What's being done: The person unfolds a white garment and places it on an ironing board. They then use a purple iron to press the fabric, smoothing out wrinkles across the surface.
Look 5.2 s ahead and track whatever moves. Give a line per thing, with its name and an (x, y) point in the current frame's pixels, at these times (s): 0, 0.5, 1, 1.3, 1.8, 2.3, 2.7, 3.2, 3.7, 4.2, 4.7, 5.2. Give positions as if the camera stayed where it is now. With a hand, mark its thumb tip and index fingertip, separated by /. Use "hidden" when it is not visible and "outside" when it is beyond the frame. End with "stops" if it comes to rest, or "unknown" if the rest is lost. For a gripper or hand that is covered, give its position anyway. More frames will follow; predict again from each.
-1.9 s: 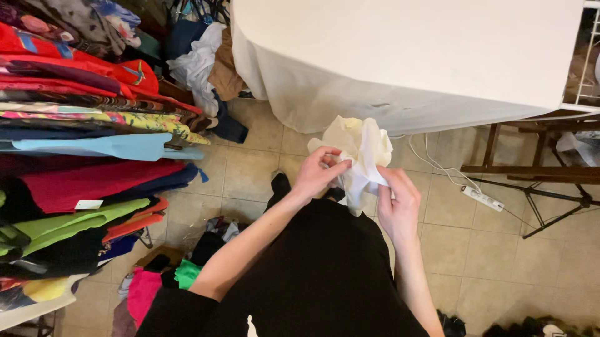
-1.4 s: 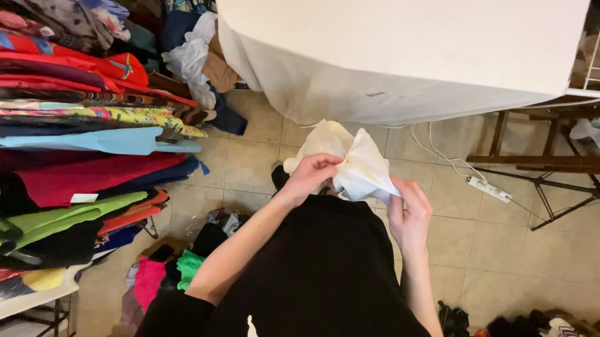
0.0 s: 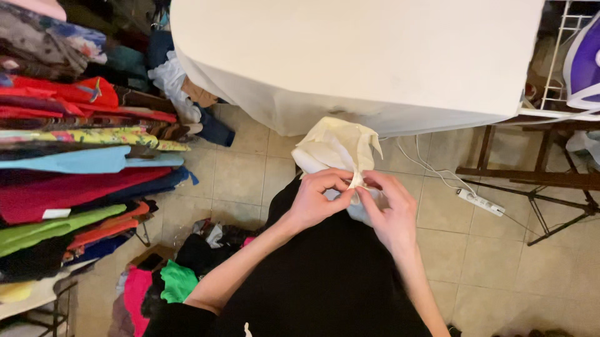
white shirt: (339, 157) (380, 116) (412, 122) (455, 115) (476, 115) (493, 117) (498, 118) (488, 130) (451, 135) (387, 123) (363, 114) (362, 107)
left hand: (354, 194)/(349, 193) (376, 141)/(370, 145) (404, 119)/(396, 122) (440, 107)/(433, 112) (448, 116)/(448, 123) (464, 118)/(464, 127) (473, 120)/(476, 124) (466, 131)/(462, 136) (425, 130)/(420, 134) (370, 140)/(369, 138) (364, 146)/(366, 138) (374, 141)/(374, 127)
right hand: (357, 189)/(363, 174) (399, 144)/(396, 139) (451, 166)/(441, 166) (468, 185)/(459, 188) outside outside (495, 197)/(486, 195) (499, 195)/(489, 197) (497, 163)/(493, 161) (381, 147)/(384, 145) (365, 150)/(374, 143) (381, 144)/(381, 145)

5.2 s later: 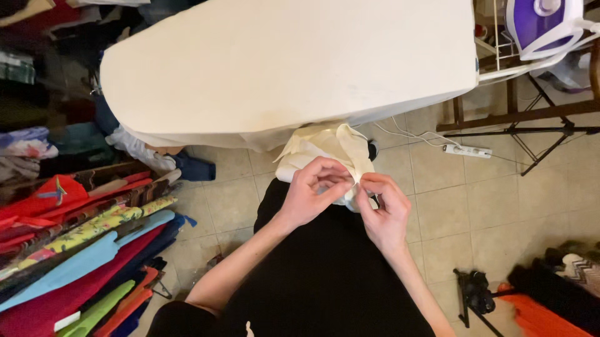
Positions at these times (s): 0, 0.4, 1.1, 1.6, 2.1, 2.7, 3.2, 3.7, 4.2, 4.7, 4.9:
white shirt: (328, 154) (336, 144) (305, 158) (278, 181) (268, 191) (266, 189) (270, 191) (275, 188) (273, 182) (291, 173) (294, 166)
left hand: (350, 187)/(346, 171) (354, 169)/(354, 164) (336, 192)/(334, 196) (311, 205)/(308, 193) (293, 212)/(293, 200) (284, 207)/(288, 212) (287, 209)/(291, 204) (285, 208)/(297, 206) (298, 205)/(300, 204) (308, 196)/(311, 200) (312, 186)/(314, 188)
right hand: (358, 185)/(358, 187) (362, 172)/(364, 170) (345, 187)/(348, 183) (319, 205)/(318, 191) (305, 205)/(302, 204) (301, 208)/(298, 205) (302, 212)/(297, 211) (313, 209)/(308, 212) (316, 201)/(312, 201) (323, 194)/(320, 194) (328, 193)/(323, 194)

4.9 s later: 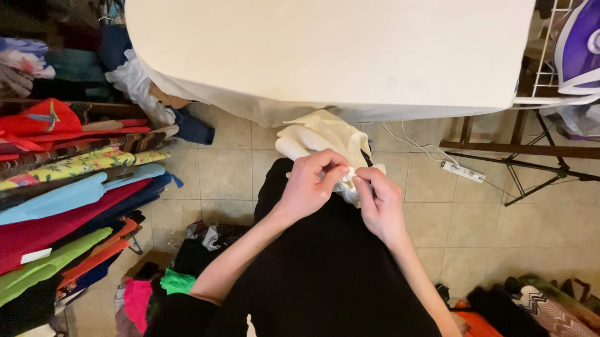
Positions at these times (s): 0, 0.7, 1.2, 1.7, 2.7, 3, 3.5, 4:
white shirt: (330, 143) (334, 141) (314, 144) (299, 150) (291, 155) (299, 161) (291, 143) (321, 141)
left hand: (346, 167)/(348, 170) (346, 162)/(362, 162) (325, 168)/(343, 169) (314, 175)/(331, 172) (304, 179)/(312, 176) (298, 162)/(291, 140) (319, 160)/(315, 140) (334, 164)/(335, 155)
right hand: (357, 179)/(352, 179) (368, 169)/(361, 172) (351, 173)/(345, 176) (338, 178)/(331, 179) (335, 181)/(329, 184) (337, 168)/(342, 160) (322, 175)/(322, 170) (347, 163)/(350, 164)

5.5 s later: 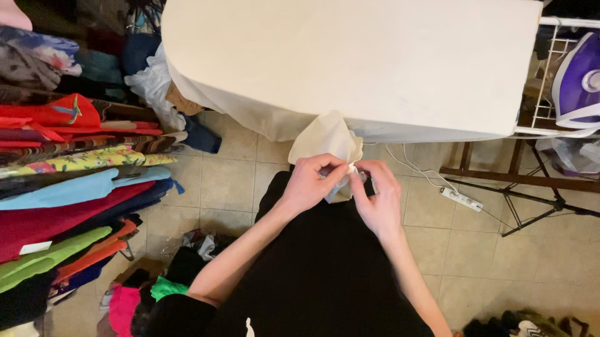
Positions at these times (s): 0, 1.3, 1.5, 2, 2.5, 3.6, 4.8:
white shirt: (327, 148) (301, 153) (302, 153) (325, 156) (352, 147) (332, 154) (317, 156)
left hand: (346, 167)/(348, 169) (323, 175)/(337, 175) (335, 185)/(340, 178) (338, 183)/(342, 188) (363, 152)/(358, 140) (356, 175)/(353, 164) (337, 176)/(339, 175)
right hand: (352, 173)/(351, 167) (338, 180)/(334, 180) (339, 178)/(331, 179) (358, 181)/(351, 181) (391, 161)/(392, 164) (359, 177)/(357, 175) (344, 177)/(342, 175)

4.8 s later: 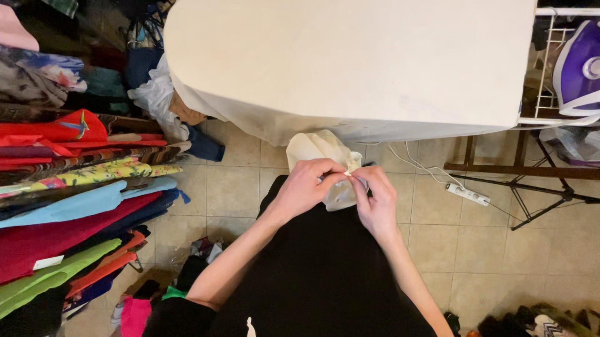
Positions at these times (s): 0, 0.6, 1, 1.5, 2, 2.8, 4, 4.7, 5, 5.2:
white shirt: (323, 157) (341, 154) (351, 151) (340, 153) (320, 157) (307, 161) (322, 167) (308, 179) (298, 182) (305, 186)
left hand: (344, 176)/(346, 175) (356, 166)/(359, 169) (362, 167)/(377, 168) (350, 169)/(371, 166) (338, 174)/(356, 172) (334, 175)/(343, 171) (210, 131)/(216, 132) (350, 284)/(350, 281) (333, 275)/(334, 270) (335, 282)/(335, 274)
right hand: (351, 176)/(349, 175) (361, 176)/(359, 179) (376, 174)/(371, 177) (373, 171)/(369, 174) (358, 176)/(353, 179) (343, 176)/(338, 178) (459, 175)/(453, 177) (329, 185)/(317, 178) (315, 229)/(321, 209) (333, 223)/(341, 213)

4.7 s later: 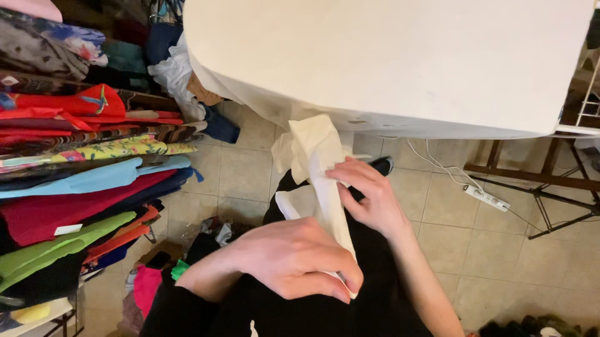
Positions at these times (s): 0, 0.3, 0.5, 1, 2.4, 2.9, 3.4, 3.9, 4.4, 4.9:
white shirt: (317, 178) (306, 180) (312, 185) (344, 191) (381, 274) (364, 253) (369, 234) (365, 232) (376, 283) (332, 280)
left hand: (349, 295)/(350, 291) (333, 284)/(334, 278) (334, 291)/(335, 283) (298, 239)/(300, 238) (375, 274)/(375, 282) (336, 247)/(338, 255) (317, 221)/(315, 232) (333, 206)/(332, 219) (360, 271)/(361, 278) (234, 302)/(244, 290)
right hand: (339, 184)/(327, 175) (320, 229)/(328, 209) (339, 226)/(349, 215) (385, 193)/(389, 183) (378, 296)/(381, 284) (432, 257)/(429, 254) (463, 239)/(457, 235) (446, 215)/(447, 210) (369, 231)/(389, 202) (452, 238)/(468, 236)

